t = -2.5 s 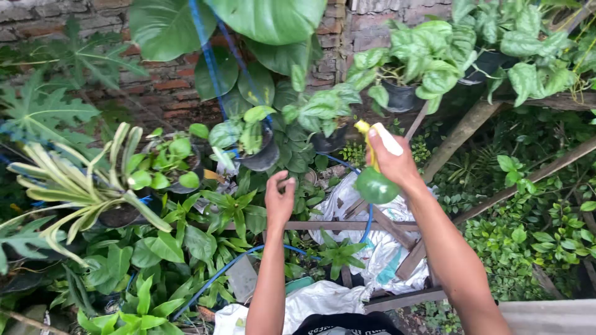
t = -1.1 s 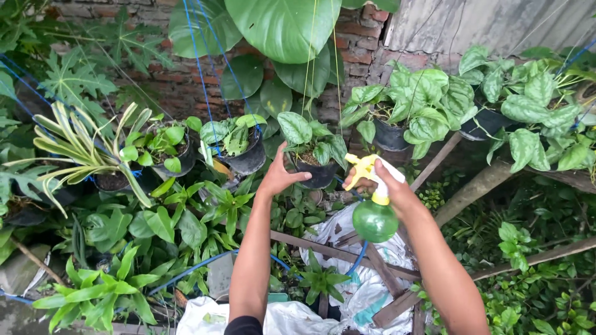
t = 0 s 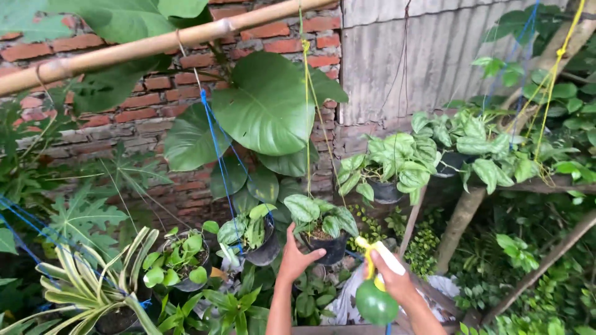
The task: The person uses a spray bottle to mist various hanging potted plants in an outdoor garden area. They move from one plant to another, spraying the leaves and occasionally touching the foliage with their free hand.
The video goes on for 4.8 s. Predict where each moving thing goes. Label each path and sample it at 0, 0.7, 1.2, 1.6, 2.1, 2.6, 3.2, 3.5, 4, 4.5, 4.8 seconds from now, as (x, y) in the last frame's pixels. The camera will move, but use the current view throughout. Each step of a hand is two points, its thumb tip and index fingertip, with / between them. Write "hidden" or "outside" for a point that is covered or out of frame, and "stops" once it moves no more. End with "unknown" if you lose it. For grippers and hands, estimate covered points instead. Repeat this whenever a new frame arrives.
green spray bottle with yellow and white trigger: (377, 287) (357, 283) (385, 273) (393, 265) (374, 285) (399, 249) (431, 228) (455, 212) (444, 220) (461, 218) (459, 212)
black hanging pot with a few silvery green leaves: (323, 231) (324, 229) (327, 225) (327, 220) (328, 216) (324, 217) (317, 212) stops
black hanging pot with bushy light green leaves: (386, 172) (386, 172) (386, 172) (386, 172) (386, 172) (386, 172) (386, 172) (386, 169) (379, 167) (403, 165) (373, 166)
left hand: (323, 250)/(293, 222) (331, 250)/(296, 225) (332, 245)/(295, 225) (333, 239)/(293, 226) (336, 237)/(295, 226) (331, 237)/(291, 227) (371, 222)/(366, 216) (401, 192)/(354, 174) (376, 195)/(341, 177) (433, 195)/(422, 212) (422, 198)/(423, 166)
right hand: (372, 253)/(364, 269) (353, 259)/(340, 259) (376, 251)/(367, 251) (385, 240)/(373, 241) (368, 248)/(357, 253) (383, 226)/(384, 222) (426, 194)/(421, 210) (448, 185)/(449, 189) (443, 184)/(421, 185) (455, 186)/(439, 199) (458, 183)/(449, 184)

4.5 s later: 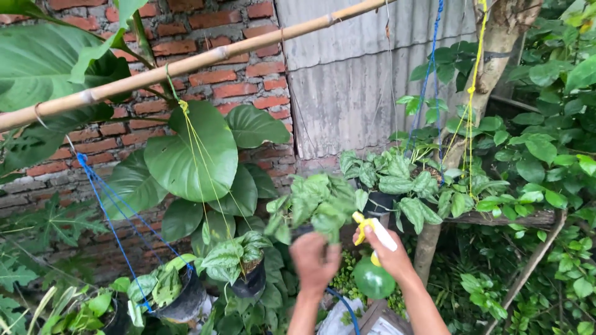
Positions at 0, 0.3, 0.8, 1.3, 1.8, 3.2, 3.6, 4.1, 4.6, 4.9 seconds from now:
green spray bottle with yellow and white trigger: (374, 262) (379, 255) (359, 276) (369, 276) (356, 262) (421, 264) (415, 255) (436, 252) (468, 233) (470, 224)
black hanging pot with bushy light green leaves: (312, 209) (300, 207) (305, 218) (301, 212) (299, 210) (309, 211) stops
black hanging pot with long silvery green leaves: (386, 186) (386, 186) (386, 186) (386, 186) (386, 186) (383, 182) (375, 182) (389, 181) (379, 174) (370, 169)
left hand: (336, 241)/(332, 258) (345, 239)/(348, 206) (305, 220)/(305, 221) (330, 220)/(337, 210) (296, 189)/(300, 184) (374, 173)/(372, 162) (356, 174)/(355, 165) (384, 166)/(382, 148) (403, 195)/(405, 191) (381, 193)/(381, 191)
right hand: (366, 229)/(355, 242) (374, 225)/(371, 225) (350, 239)/(344, 251) (351, 238)/(349, 251) (341, 237)/(344, 242) (413, 236)/(409, 252) (407, 226)/(405, 240) (432, 216)/(418, 223) (463, 200)/(462, 220) (455, 186)/(457, 207)

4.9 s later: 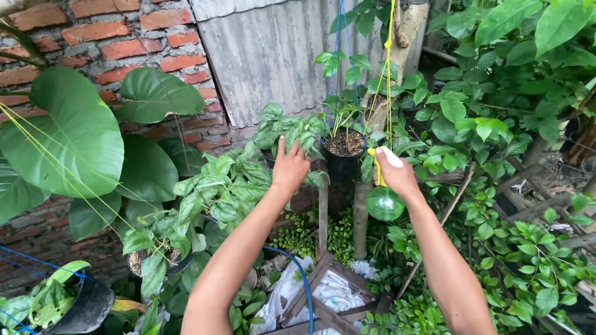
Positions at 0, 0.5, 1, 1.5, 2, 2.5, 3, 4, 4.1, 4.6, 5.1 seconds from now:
green spray bottle with yellow and white trigger: (384, 189) (368, 197) (362, 198) (358, 214) (396, 224) (389, 240) (338, 252) outside outside outside outside
black hanging pot with long silvery green leaves: (289, 138) (300, 149) (296, 148) (291, 145) (298, 155) stops
left hand: (304, 163)/(305, 160) (310, 162)/(311, 140) (306, 167)/(302, 139) (298, 165)/(296, 147) (365, 188)/(366, 180) (366, 198)/(368, 197) (334, 210)/(338, 213) outside outside outside outside
right hand: (370, 151)/(373, 173) (353, 157)/(349, 177) (344, 162)/(349, 186) (337, 179)/(338, 193) (389, 196)/(389, 195) (388, 215)/(387, 225) (329, 237)/(332, 233) outside outside outside outside

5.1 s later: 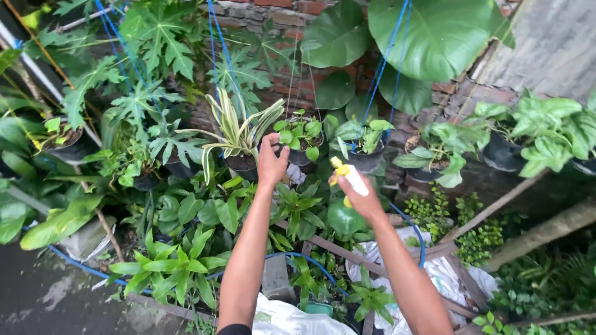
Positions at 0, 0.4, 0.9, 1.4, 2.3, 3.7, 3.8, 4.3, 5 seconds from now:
green spray bottle with yellow and white trigger: (346, 200) (325, 198) (249, 209) (240, 216) (239, 208) (138, 195) (134, 193) (118, 190) (135, 195)
hanging pot with long cream-striped leaves: (240, 146) (240, 146) (240, 146) (225, 137) (231, 138) (224, 137) stops
left hand: (287, 148)/(279, 136) (271, 144)/(268, 137) (227, 161)/(224, 154) (205, 136)/(207, 130) (188, 150)/(186, 141) (169, 152)/(163, 128) (168, 137)/(170, 133) (144, 122)/(148, 122) (134, 149)/(146, 144)
right hand: (335, 178)/(334, 178) (313, 179)/(313, 174) (249, 185)/(243, 198) (242, 195)/(240, 196) (242, 187)/(238, 203) (139, 183)/(150, 174) (135, 181)/(145, 173) (113, 178)/(130, 169) (138, 177)/(142, 191)

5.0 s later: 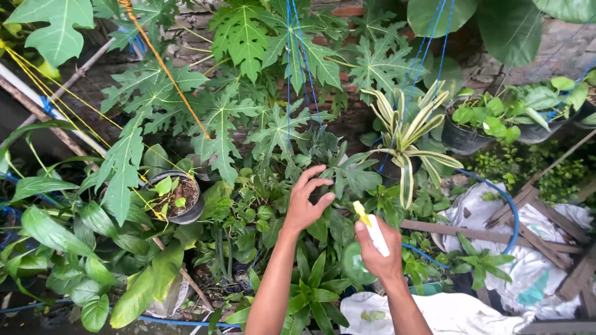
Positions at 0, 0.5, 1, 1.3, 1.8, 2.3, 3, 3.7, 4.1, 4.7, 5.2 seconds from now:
green spray bottle with yellow and white trigger: (363, 248) (387, 245) (357, 251) (352, 256) (351, 256) (340, 262) (337, 261) (349, 259) (336, 258) (345, 244) (327, 267)
left hand: (333, 194)/(332, 183) (323, 183)/(325, 181) (351, 210)/(357, 211) (343, 216)/(354, 217) (325, 205)/(344, 201) (306, 206)/(317, 203) (325, 215)/(329, 217) (301, 223)/(316, 224) (290, 228)/(302, 225) (280, 249)/(289, 244) (270, 266)/(279, 262)
right hand: (359, 225)/(364, 240) (386, 221)/(385, 233) (348, 237)/(347, 229) (340, 241)/(342, 240) (341, 238)/(344, 239) (323, 248)/(322, 242) (328, 245)/(329, 244) (343, 240)/(339, 241) (347, 222)/(340, 228) (354, 216)/(348, 230) (320, 239)/(316, 250)

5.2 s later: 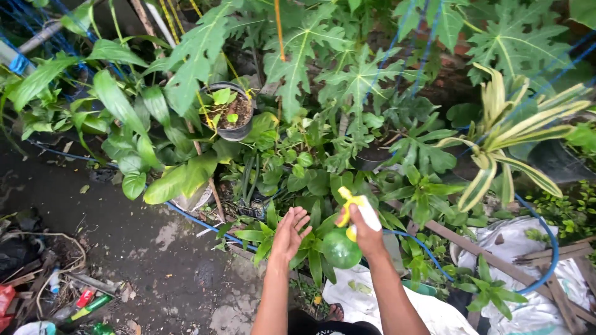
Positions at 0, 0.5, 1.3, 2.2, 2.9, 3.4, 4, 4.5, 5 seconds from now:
green spray bottle with yellow and white trigger: (346, 234) (308, 231) (275, 212) (210, 202) (263, 175) (259, 171) (274, 195) (281, 187) (254, 171)
dark hanging pot with small seedling and yellow strings: (228, 112) (228, 112) (228, 112) (228, 112) (228, 112) (228, 112) (235, 115) (245, 123) (228, 117)
left hand: (291, 209)/(300, 209) (261, 186)/(270, 185) (237, 172)/(244, 172) (189, 117)/(190, 102) (205, 106)/(205, 85) (187, 100)/(187, 76) (249, 140)/(218, 133) (248, 151)/(241, 119) (218, 148)/(216, 154)
right hand: (350, 205)/(342, 213) (296, 205)/(299, 205) (298, 190)/(290, 195) (218, 170)/(212, 183) (270, 135)/(268, 146) (250, 127)/(249, 139) (271, 159)/(260, 163) (263, 142)/(274, 156) (229, 135)/(238, 156)

